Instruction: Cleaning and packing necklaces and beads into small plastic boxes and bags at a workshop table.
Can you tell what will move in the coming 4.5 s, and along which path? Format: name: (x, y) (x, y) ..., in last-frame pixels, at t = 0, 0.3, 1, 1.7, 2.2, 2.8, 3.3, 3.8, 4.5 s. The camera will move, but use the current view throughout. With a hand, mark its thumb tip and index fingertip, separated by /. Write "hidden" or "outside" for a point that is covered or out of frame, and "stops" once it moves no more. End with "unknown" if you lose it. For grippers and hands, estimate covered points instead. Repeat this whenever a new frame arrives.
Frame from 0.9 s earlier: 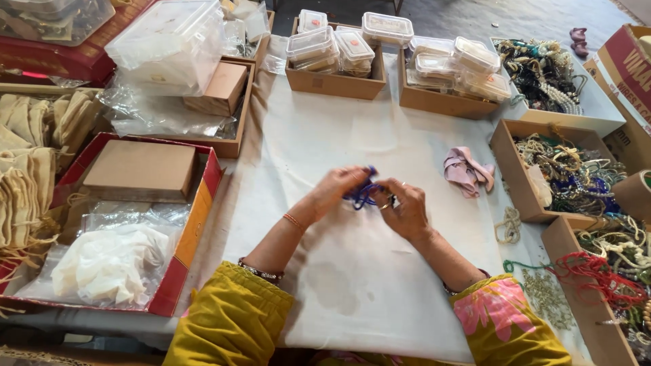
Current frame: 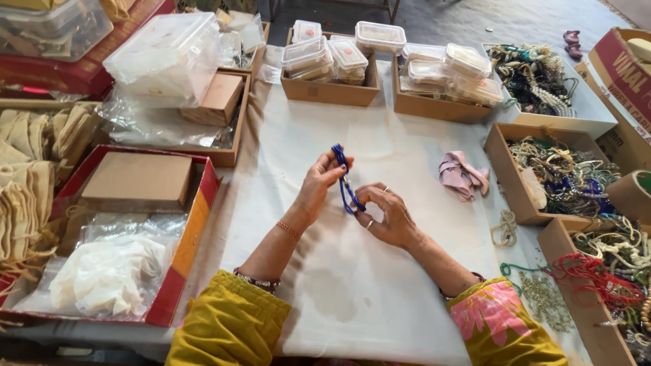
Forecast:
blue bead necklace: (346, 181) (372, 192) (358, 172) (360, 181) (359, 185) stops
left hand: (341, 167)/(344, 148) (369, 192)/(373, 189) (356, 172)/(361, 155) (367, 192)/(364, 177) (362, 194)/(360, 190) (359, 195)/(360, 190) (354, 191)/(356, 192) (353, 197)/(356, 191) (355, 199)/(356, 190)
right hand: (360, 211)/(362, 203) (379, 186)/(378, 185) (364, 199)/(361, 193) (371, 199)/(372, 187) (370, 198)/(372, 167) (365, 200)/(360, 183) stops

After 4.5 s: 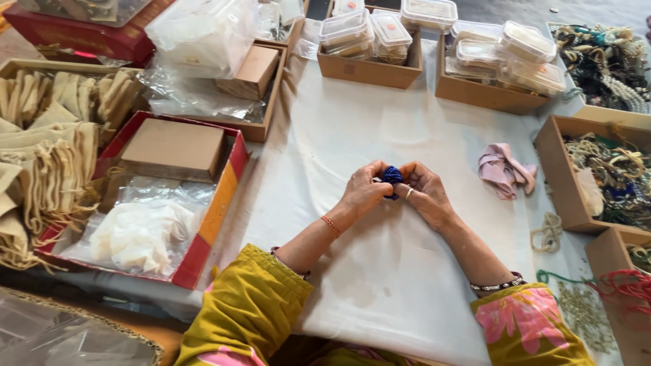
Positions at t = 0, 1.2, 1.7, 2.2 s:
left hand: (388, 188)/(390, 179) (387, 190)/(389, 163) (390, 188)/(395, 174) (376, 177)/(383, 168)
right hand: (396, 186)/(397, 175) (399, 183)/(397, 176) (400, 183)/(399, 180) (412, 175)/(410, 162)

